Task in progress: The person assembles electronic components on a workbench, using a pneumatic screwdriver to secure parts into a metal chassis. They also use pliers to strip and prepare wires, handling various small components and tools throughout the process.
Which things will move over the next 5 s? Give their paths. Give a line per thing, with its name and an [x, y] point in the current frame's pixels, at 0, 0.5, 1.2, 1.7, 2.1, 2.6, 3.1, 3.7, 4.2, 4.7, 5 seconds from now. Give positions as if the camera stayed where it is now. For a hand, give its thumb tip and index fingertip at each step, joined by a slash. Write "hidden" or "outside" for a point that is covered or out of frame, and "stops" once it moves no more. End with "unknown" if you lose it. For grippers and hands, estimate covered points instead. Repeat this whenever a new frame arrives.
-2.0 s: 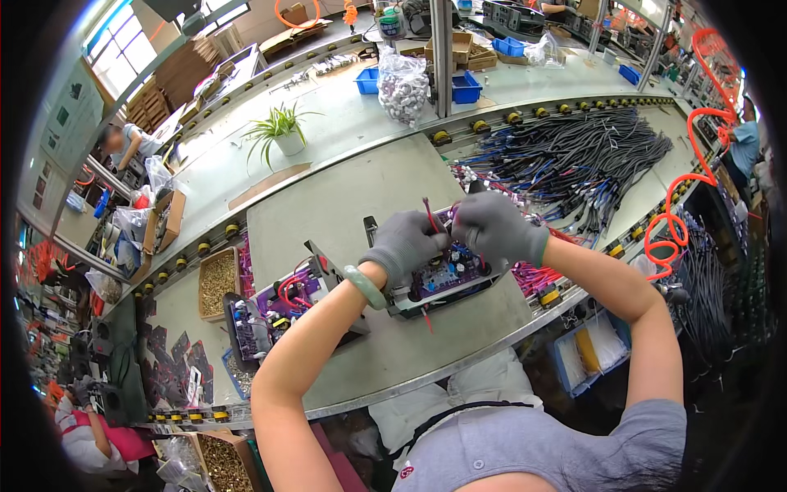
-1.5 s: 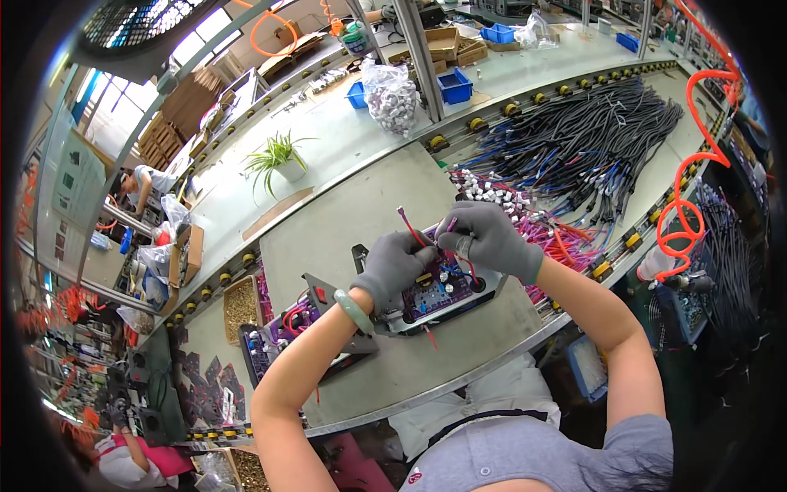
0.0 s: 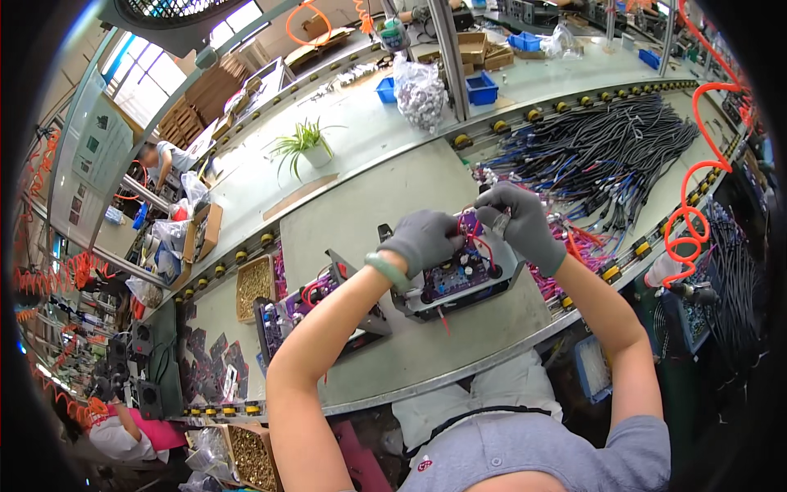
short wire with white connectors: hidden hidden hidden hidden hidden hidden hidden hidden [529, 201] [547, 208] [512, 200]
left hand: [462, 237]/[459, 228] [483, 208]/[487, 214] [481, 215]/[481, 214] [484, 216]/[482, 214] [473, 220]/[469, 217] [470, 218]/[467, 223] [472, 214]/[468, 216] [469, 216]/[460, 218] [437, 245]/[440, 234] [463, 222]/[460, 215] [463, 219]/[457, 220]
right hand: [479, 210]/[479, 204] [494, 204]/[487, 192] [505, 210]/[499, 198] [504, 211]/[501, 204] [504, 215]/[502, 191] [502, 215]/[500, 195] [498, 219]/[502, 207] [487, 220]/[489, 207] [534, 201]/[531, 189] [555, 211]/[554, 205] [515, 190]/[511, 195]

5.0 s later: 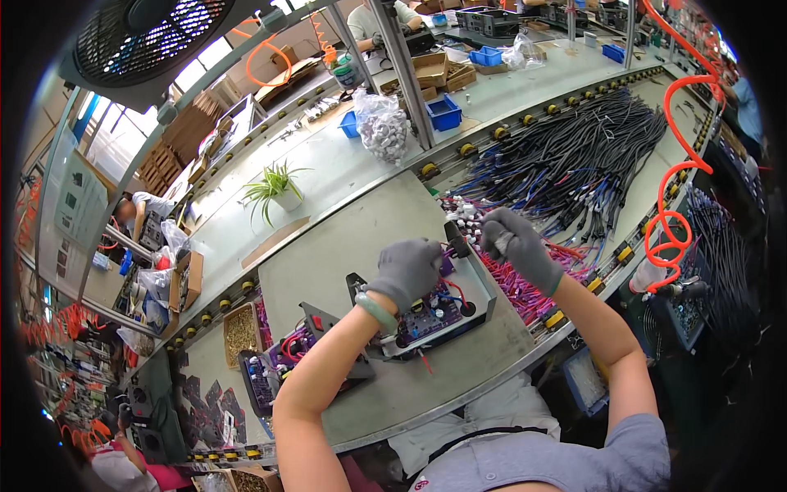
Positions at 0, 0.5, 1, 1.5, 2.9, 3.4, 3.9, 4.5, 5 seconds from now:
short wire with white connectors: [484, 234] [451, 221] [467, 237] [428, 260] [399, 256] [396, 259] [402, 260] [371, 277] [377, 285]
left hand: [437, 258]/[432, 259] [446, 258]/[445, 257] [459, 240]/[456, 234] [422, 262]/[424, 265] [398, 278]/[397, 276] [403, 291]/[398, 287] [407, 284]/[402, 242] [365, 279]/[353, 270] [379, 296]/[376, 302]
right hand: [487, 223]/[483, 229] [471, 223]/[469, 234] [489, 245]/[483, 250] [510, 223]/[513, 207] [488, 262]/[478, 231] [486, 263]/[476, 234] [482, 266]/[475, 233] [386, 279]/[381, 270] [394, 276]/[390, 272]

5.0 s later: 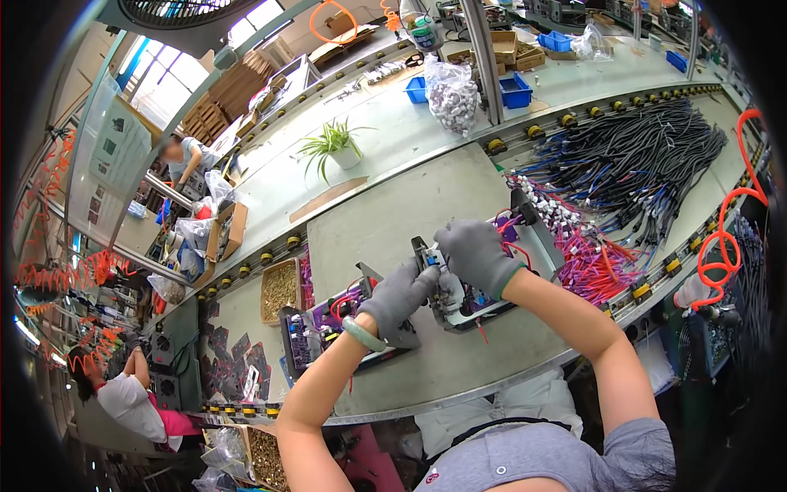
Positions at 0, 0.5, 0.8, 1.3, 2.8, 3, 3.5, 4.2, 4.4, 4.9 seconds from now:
metal chassis with purple circuit board: [344, 323] [344, 323] [344, 323] [344, 323] [340, 330] [340, 331] [328, 345] [328, 345] [328, 345] [340, 335]
black power cable: hidden hidden hidden [633, 206] [451, 351] [458, 355] [455, 353] [457, 353] [470, 344] [484, 342]
left hand: [435, 267]/[429, 274] [433, 268]/[427, 268] [426, 343]/[429, 272] [425, 342]/[426, 269] [388, 331]/[384, 317] [392, 329]/[387, 323] [327, 332]/[330, 332] [352, 287]/[351, 287] [359, 300]/[354, 301] [361, 301]/[359, 303]
right hand: [451, 249]/[447, 244] [441, 258]/[441, 249] [471, 231]/[463, 211] [612, 222]/[608, 214] [412, 311]/[414, 310] [418, 315]/[418, 313] [417, 300]/[395, 289] [356, 280]/[345, 270] [372, 290]/[364, 280] [382, 300]/[385, 267]

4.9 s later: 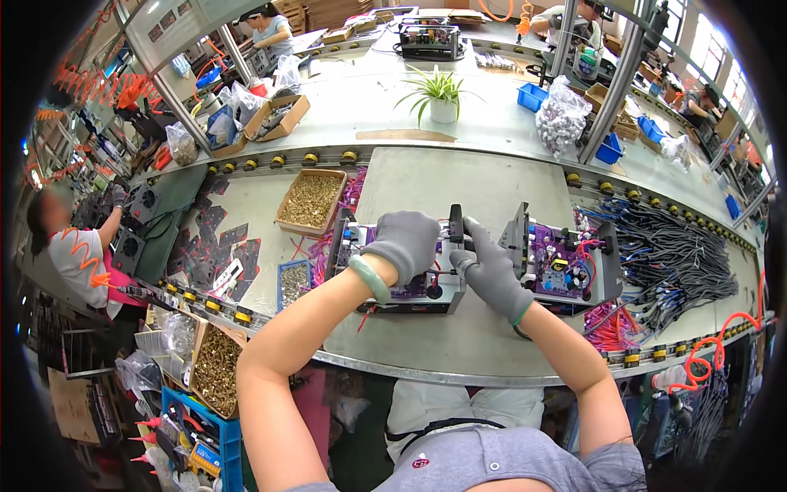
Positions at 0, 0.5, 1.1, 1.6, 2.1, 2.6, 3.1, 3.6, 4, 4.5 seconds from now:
metal chassis with purple circuit board: [398, 264] [398, 260] [396, 261] [398, 263] [398, 259] [397, 260] [401, 260] [400, 265] [423, 267] [434, 254]
black power cable: [523, 333] hidden hidden [523, 326] [574, 335] stops
left hand: [428, 243]/[421, 243] [430, 246]/[423, 248] [434, 247]/[428, 248] [451, 231]/[441, 228] [430, 244]/[427, 242] [435, 242]/[431, 241] [421, 227]/[420, 223] [406, 234]/[400, 238] [458, 228]/[465, 206] [475, 265]/[467, 255]
right hand: [453, 251]/[465, 223] [455, 253]/[468, 221] [454, 254]/[467, 221] [462, 228]/[464, 218] [450, 252]/[461, 221] [452, 253]/[458, 223] [449, 249]/[458, 221] [433, 251]/[445, 221] [505, 295]/[522, 253] [643, 323]/[646, 322]

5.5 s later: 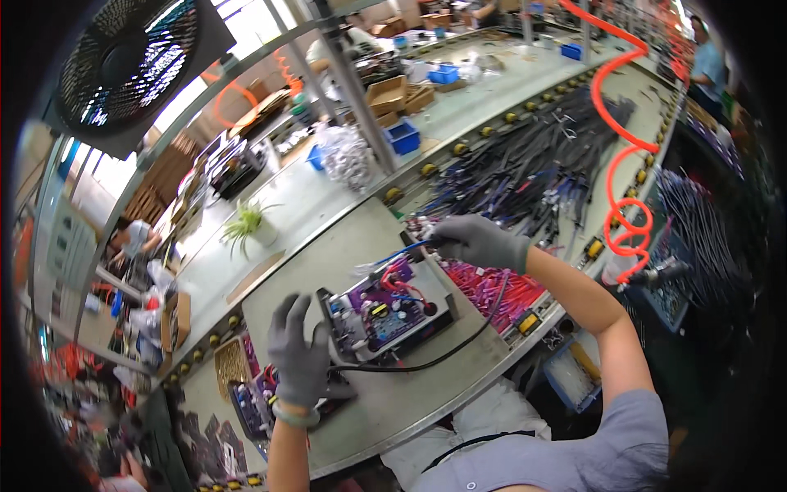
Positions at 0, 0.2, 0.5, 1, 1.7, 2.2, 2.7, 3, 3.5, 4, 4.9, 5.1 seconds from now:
black power cable: [435, 241] [426, 267] [432, 275] [433, 277] [404, 298] [415, 290] [428, 284] [427, 282] [427, 282] [421, 285] hidden hidden
left hand: [319, 325]/[308, 296] [352, 288]/[343, 258] [434, 295]/[430, 284] [426, 297]/[422, 296] [399, 247]/[402, 248] [400, 247]/[404, 253] [401, 273]/[399, 271] [401, 273]/[395, 274] [405, 272]/[400, 274] [404, 263]/[400, 265] [404, 273]/[404, 270] [403, 270]/[401, 267]
right hand: [441, 254]/[436, 243] [442, 270]/[438, 260] [455, 275]/[453, 269] [453, 278]/[451, 268] [404, 248]/[377, 227] [413, 243]/[398, 232] [420, 257]/[417, 241] [419, 258]/[416, 245] [422, 259]/[422, 251] [409, 255]/[407, 245] [423, 257]/[421, 249] [421, 255]/[419, 247]

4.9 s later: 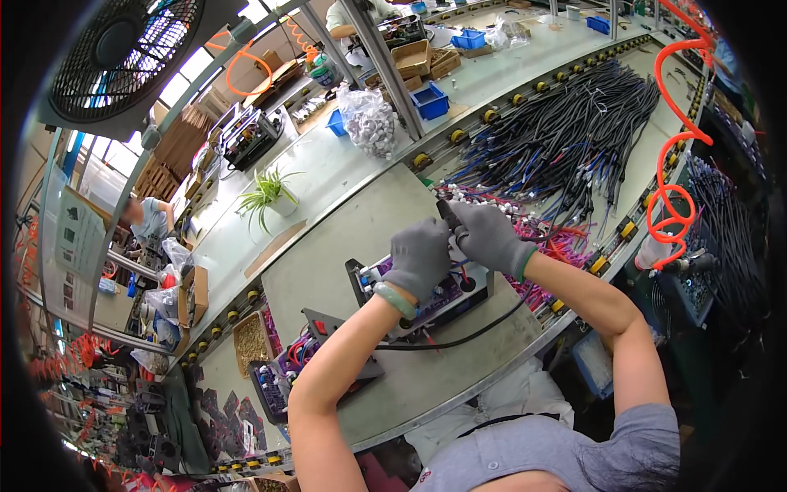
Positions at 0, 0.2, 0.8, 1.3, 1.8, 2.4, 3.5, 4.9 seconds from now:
metal chassis with purple circuit board: [422, 283] [420, 284] [423, 282] [426, 284] [433, 274] [417, 243] [427, 289] [427, 289]
metal chassis with purple circuit board: [309, 365] [309, 365] [309, 365] [309, 365] [330, 357] [323, 314] [334, 372] [334, 372]
black power cable: [455, 343] [455, 343] [455, 343] [455, 343] [455, 343] [351, 235] [440, 316] [457, 313]
black power cable: hidden hidden hidden [455, 281] [455, 281] [440, 174] [475, 201] [432, 225]
left hand: [440, 244]/[440, 240] [440, 241]/[438, 237] [440, 245]/[440, 242] [354, 276]/[352, 247] [326, 397]/[299, 381] [291, 353]/[288, 351] [331, 340]/[328, 317] [396, 272]/[393, 264]
right hand: [461, 228]/[459, 219] [459, 225]/[457, 216] [465, 230]/[460, 219] [460, 222]/[451, 206] [448, 301]/[425, 289] [397, 220]/[397, 213] [548, 250]/[562, 238] [466, 235]/[463, 218]

